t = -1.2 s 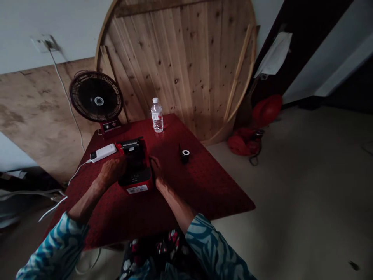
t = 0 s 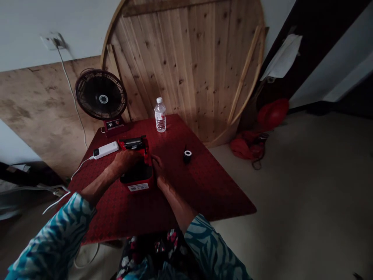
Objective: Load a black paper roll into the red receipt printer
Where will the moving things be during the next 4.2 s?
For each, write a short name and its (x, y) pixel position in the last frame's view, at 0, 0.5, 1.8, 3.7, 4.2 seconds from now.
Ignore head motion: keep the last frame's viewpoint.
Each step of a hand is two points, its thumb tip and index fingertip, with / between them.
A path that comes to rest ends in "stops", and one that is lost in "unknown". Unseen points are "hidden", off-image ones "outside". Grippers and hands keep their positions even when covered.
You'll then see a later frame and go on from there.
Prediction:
black paper roll: (137, 162) (138, 160) (111, 162) stops
black paper roll: (187, 156) (187, 156) (187, 156) (147, 190) (136, 165)
left hand: (138, 158)/(140, 161) (139, 163)/(142, 161) (103, 162)/(101, 156) (128, 191)/(138, 195) (129, 163)/(133, 160)
right hand: (152, 160)/(150, 157) (151, 160)/(150, 157) (189, 157)/(196, 149) (144, 170)/(140, 167) (163, 165)/(160, 164)

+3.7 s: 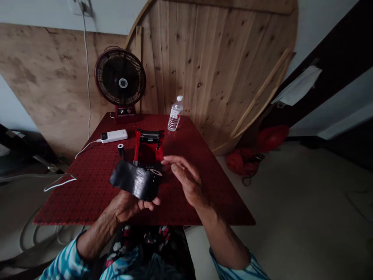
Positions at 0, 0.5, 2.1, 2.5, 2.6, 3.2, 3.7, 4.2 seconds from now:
red receipt printer with black lid: (149, 150) (149, 150) (149, 150) (149, 150) (149, 150) (149, 150) (149, 161) (149, 162)
black paper roll: (150, 183) (144, 156) hidden (148, 156) (148, 155) (148, 156) hidden hidden
left hand: (148, 182)/(155, 188) (149, 154)/(150, 151) unknown
right hand: (171, 164)/(163, 160) (173, 162)/(170, 161) (170, 164)/(166, 162) (171, 164)/(166, 162) (171, 163)/(166, 161) (170, 137)/(166, 132) (162, 153)/(161, 147) (162, 156)/(162, 147)

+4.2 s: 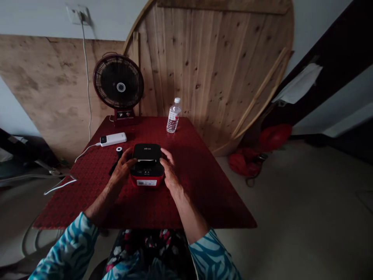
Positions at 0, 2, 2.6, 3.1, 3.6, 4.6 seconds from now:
black paper roll: hidden (145, 160) (147, 155) (162, 158) (192, 158) (195, 165)
right hand: (160, 159)/(161, 150) (165, 166)/(162, 161) (167, 166)/(163, 162) (172, 163)/(172, 153) (187, 163)/(189, 151) (201, 160)/(203, 155)

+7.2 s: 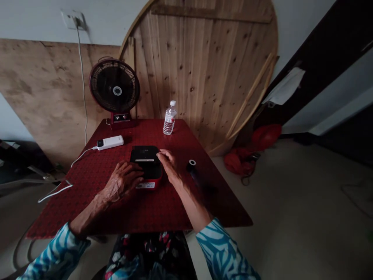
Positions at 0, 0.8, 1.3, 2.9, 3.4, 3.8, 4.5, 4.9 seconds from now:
black paper roll: hidden hidden hidden hidden (144, 157) (112, 151) (110, 160) (110, 160)
left hand: (140, 178)/(144, 176) (132, 163)/(135, 153) (133, 167)/(135, 153) unknown
right hand: (159, 152)/(157, 152) (161, 158)/(158, 153) (161, 160)/(158, 157) (160, 161)/(157, 156) (160, 160)/(156, 156) (160, 162)/(158, 157) (163, 161)/(162, 154) (188, 163)/(187, 158)

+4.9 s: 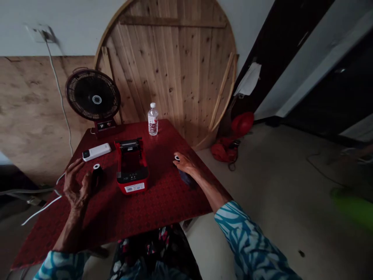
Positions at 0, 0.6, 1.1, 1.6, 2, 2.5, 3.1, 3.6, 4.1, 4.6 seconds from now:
black paper roll: (177, 160) (131, 181) (132, 159) (133, 163) (133, 164) (134, 165) hidden hidden hidden hidden
left hand: (89, 171)/(85, 163) (124, 185)/(126, 172) (129, 164)/(135, 160) (132, 164)/(136, 162) (130, 170)/(132, 170) (129, 173)/(132, 172) (119, 162)/(118, 157) (122, 164)/(119, 155) (117, 171)/(118, 165) (119, 171)/(119, 161)
right hand: (174, 160)/(173, 155) (134, 183)/(127, 171) (158, 166)/(156, 161) (157, 167)/(154, 163) (157, 167)/(154, 162) (143, 138)/(140, 140) (146, 159)/(145, 153) (147, 160)/(146, 155) (149, 163)/(147, 161) (149, 164)/(146, 161)

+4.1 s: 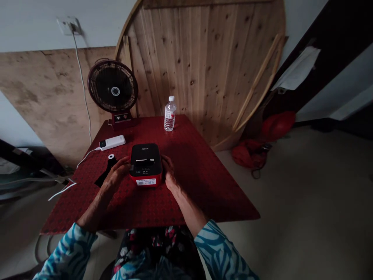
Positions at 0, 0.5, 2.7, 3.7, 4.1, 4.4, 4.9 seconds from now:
black paper roll: (111, 160) (111, 160) (111, 160) (111, 160) (110, 159) (108, 158) (143, 156)
black paper roll: hidden hidden (148, 152) (197, 160) (196, 160) (194, 160) (193, 160)
left hand: (129, 163)/(130, 158) (131, 164)/(132, 154) (149, 159)/(151, 148) (106, 159)/(106, 159) unknown
right hand: (162, 159)/(160, 156) (161, 160)/(159, 157) (168, 156)/(167, 152) (192, 159)/(197, 151) (193, 158)/(197, 153) (198, 156)/(200, 152) (199, 155)/(198, 152)

